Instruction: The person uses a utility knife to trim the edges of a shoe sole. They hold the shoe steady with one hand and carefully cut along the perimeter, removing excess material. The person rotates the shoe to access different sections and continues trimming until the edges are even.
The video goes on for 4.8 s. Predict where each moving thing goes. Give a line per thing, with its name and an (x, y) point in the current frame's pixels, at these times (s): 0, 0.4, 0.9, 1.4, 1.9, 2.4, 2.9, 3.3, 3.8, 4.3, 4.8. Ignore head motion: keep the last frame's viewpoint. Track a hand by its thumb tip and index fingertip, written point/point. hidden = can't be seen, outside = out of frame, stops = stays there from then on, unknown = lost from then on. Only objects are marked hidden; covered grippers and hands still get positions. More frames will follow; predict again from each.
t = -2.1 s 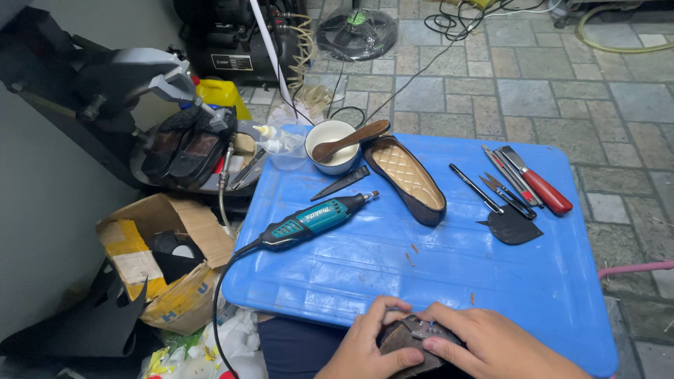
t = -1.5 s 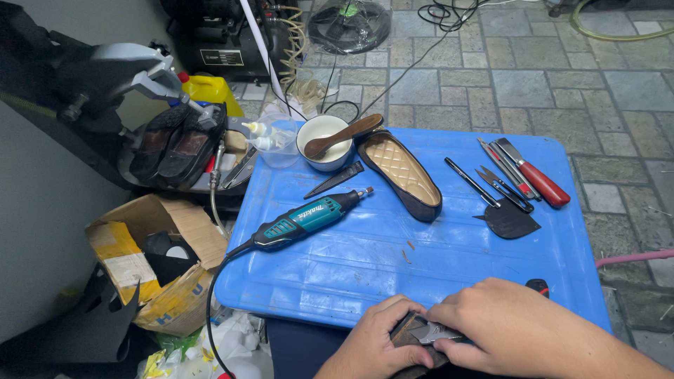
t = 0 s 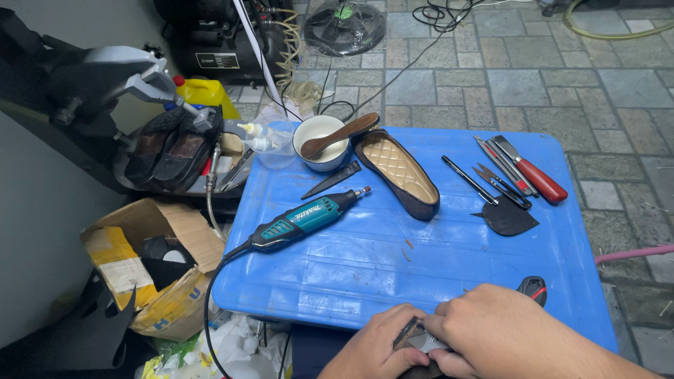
utility knife with black and red handle: (463, 326) (472, 338) (478, 349) (467, 330) (462, 325) (461, 321) (471, 335) (482, 348) (472, 332) (467, 328) (473, 339)
right hand: (442, 363)/(456, 338) (441, 371)/(446, 336) (439, 367)/(429, 321) (448, 369)/(448, 340) (442, 364)/(449, 336) (435, 363)/(451, 336) (435, 366)/(430, 324) (438, 356)/(443, 318) (446, 376)/(458, 344) outside/(457, 345) (436, 374)/(448, 339)

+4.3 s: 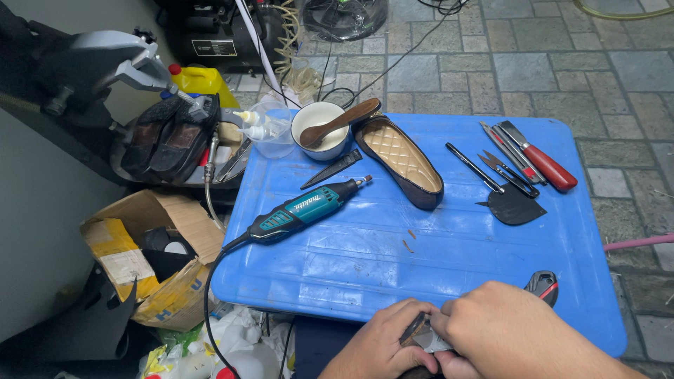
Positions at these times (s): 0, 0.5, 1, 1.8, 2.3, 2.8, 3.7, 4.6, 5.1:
utility knife with black and red handle: (474, 321) (480, 332) (489, 345) (487, 336) (475, 319) (488, 337) (477, 311) (470, 314) (462, 318)
left hand: (436, 370)/(435, 316) (440, 364)/(431, 316) (440, 361)/(430, 316) (443, 369)/(438, 313) (440, 360)/(436, 317) (439, 352)/(430, 316) (436, 357)/(443, 322) (435, 350)/(445, 317) (435, 348)/(448, 305)
right hand: (447, 374)/(463, 338) (441, 367)/(454, 332) (444, 363)/(436, 311) (449, 368)/(451, 329) (449, 360)/(468, 336) (448, 357)/(442, 316) (465, 339)/(463, 319) (449, 331)/(420, 313) (442, 324)/(417, 307)

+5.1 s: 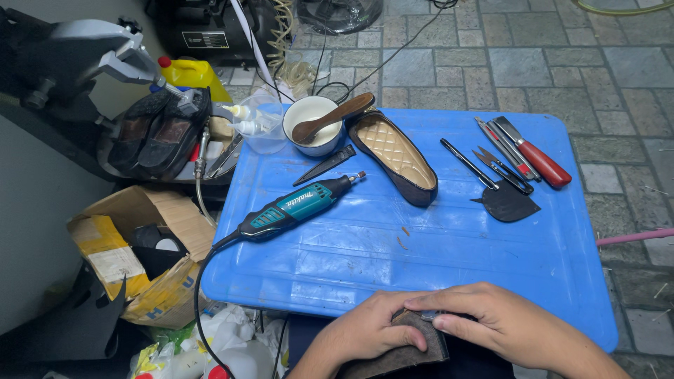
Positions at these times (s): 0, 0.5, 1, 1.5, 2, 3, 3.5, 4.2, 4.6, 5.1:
brown flat shoe with black sole: (406, 358) (410, 356) (429, 351) (437, 355) (440, 356) (441, 358) (443, 358) (442, 354) stops
utility knife with black and red handle: (455, 317) (458, 308) (485, 325) (490, 328) (493, 332) (497, 348) (499, 336) (508, 345) (491, 334) (486, 331)
left hand: (427, 347)/(442, 303) (429, 355)/(432, 280) outside/(442, 328) (457, 369)/(458, 326) (461, 371)/(453, 335) (462, 373)/(450, 337) (464, 371)/(451, 341) (465, 370)/(454, 335) (454, 372)/(453, 339) (452, 359)/(453, 337)
right hand: (435, 323)/(410, 306) (451, 314)/(424, 292) (472, 341)/(458, 323) (478, 346)/(459, 325) (473, 358)/(459, 336) (475, 371)/(459, 344) (484, 372)/(467, 336) (474, 370)/(463, 331) (472, 356)/(453, 337) (464, 354)/(454, 337)

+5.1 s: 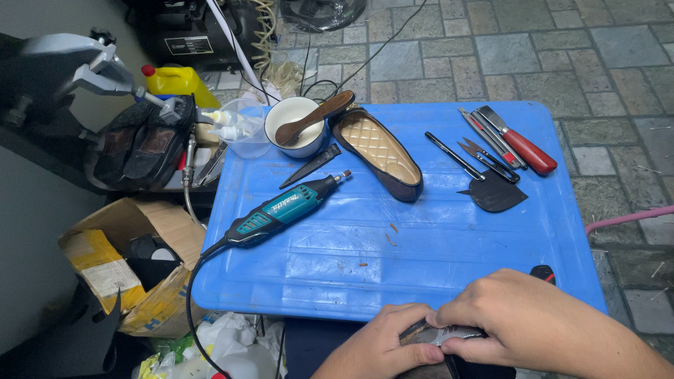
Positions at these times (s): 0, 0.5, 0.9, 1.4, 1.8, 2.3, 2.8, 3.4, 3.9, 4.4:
utility knife with black and red handle: (474, 326) (482, 337) (491, 339) (499, 340) (480, 331) (476, 327) (487, 333) (500, 332) (473, 323) (473, 322)
left hand: (439, 358)/(442, 334) (447, 365)/(439, 337) (451, 368)/(442, 333) (455, 366)/(445, 330) (449, 370)/(448, 335) (447, 360)/(440, 332) (455, 362)/(445, 327) (451, 351)/(444, 326) (447, 366)/(444, 330) (445, 351)/(444, 326)
right hand: (452, 352)/(443, 334) (452, 361)/(434, 332) (459, 365)/(446, 327) (458, 363)/(452, 324) (459, 350)/(443, 330) (452, 355)/(437, 335) (455, 360)/(447, 329) (465, 349)/(455, 311) (456, 351)/(457, 334) (448, 349)/(440, 329)

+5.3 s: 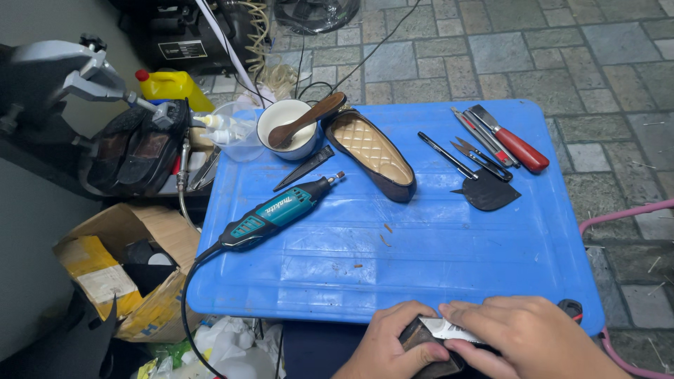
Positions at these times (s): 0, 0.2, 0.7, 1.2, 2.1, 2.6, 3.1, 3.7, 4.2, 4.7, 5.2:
brown flat shoe with black sole: (427, 350) (420, 352) (413, 351) (411, 352) (369, 331) (394, 291) (415, 277) (415, 269) (412, 267) (411, 266) (346, 274)
utility knife with black and red handle: (482, 332) (475, 330) (460, 311) (451, 324) (469, 284) (472, 296) (502, 269) (486, 274) (483, 276) (482, 273) (455, 289)
left hand: (447, 357)/(438, 325) (437, 362)/(441, 331) (433, 357)/(432, 332) (427, 354)/(430, 330) (363, 336)/(389, 294) (310, 242)/(350, 218) (377, 290)/(375, 269) (365, 280)/(362, 254) (375, 295)/(353, 254) (371, 286)/(363, 247) (301, 280)/(299, 229)
right hand: (459, 345)/(450, 320) (465, 349)/(444, 323) (443, 336)/(432, 316) (435, 337)/(412, 324) (467, 278)/(454, 248) (436, 317)/(438, 286) (467, 273)/(473, 239) (463, 275)/(462, 239) (463, 281)/(464, 242) (461, 277)/(463, 238) (428, 298)/(426, 261)

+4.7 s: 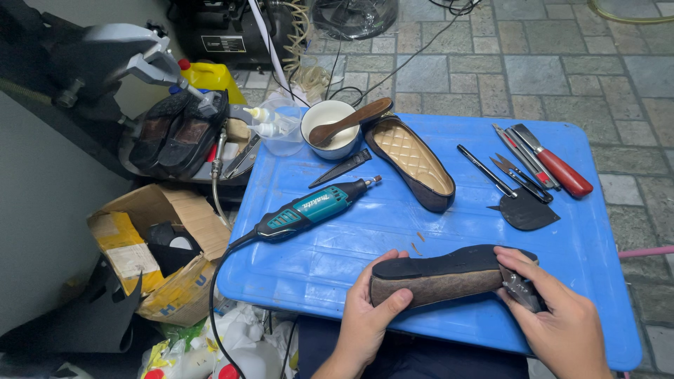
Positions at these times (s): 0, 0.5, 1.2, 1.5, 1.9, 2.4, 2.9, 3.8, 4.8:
brown flat shoe with black sole: (448, 276) (383, 277) (350, 289) (370, 294) (400, 320) (397, 335) (399, 338) (404, 345) (437, 364)
utility knife with black and red handle: (521, 291) (492, 304) (482, 296) (474, 297) (467, 310) (464, 335) (466, 352) (467, 342) (489, 361)
left hand: (408, 291)/(397, 253) (344, 278)/(339, 228) (401, 267)/(392, 250) (416, 247)/(434, 255) (389, 286)/(429, 277) (395, 317)/(417, 306) (400, 304)/(422, 313) (409, 335)/(407, 309) (459, 376)/(447, 340)
right hand: (498, 292)/(504, 253) (463, 310)/(462, 273) (446, 315)/(448, 261) (434, 313)/(437, 244) (434, 319)/(426, 295) (427, 346)/(426, 323) (425, 358)/(424, 338) (433, 354)/(426, 326) (476, 371)/(450, 337)

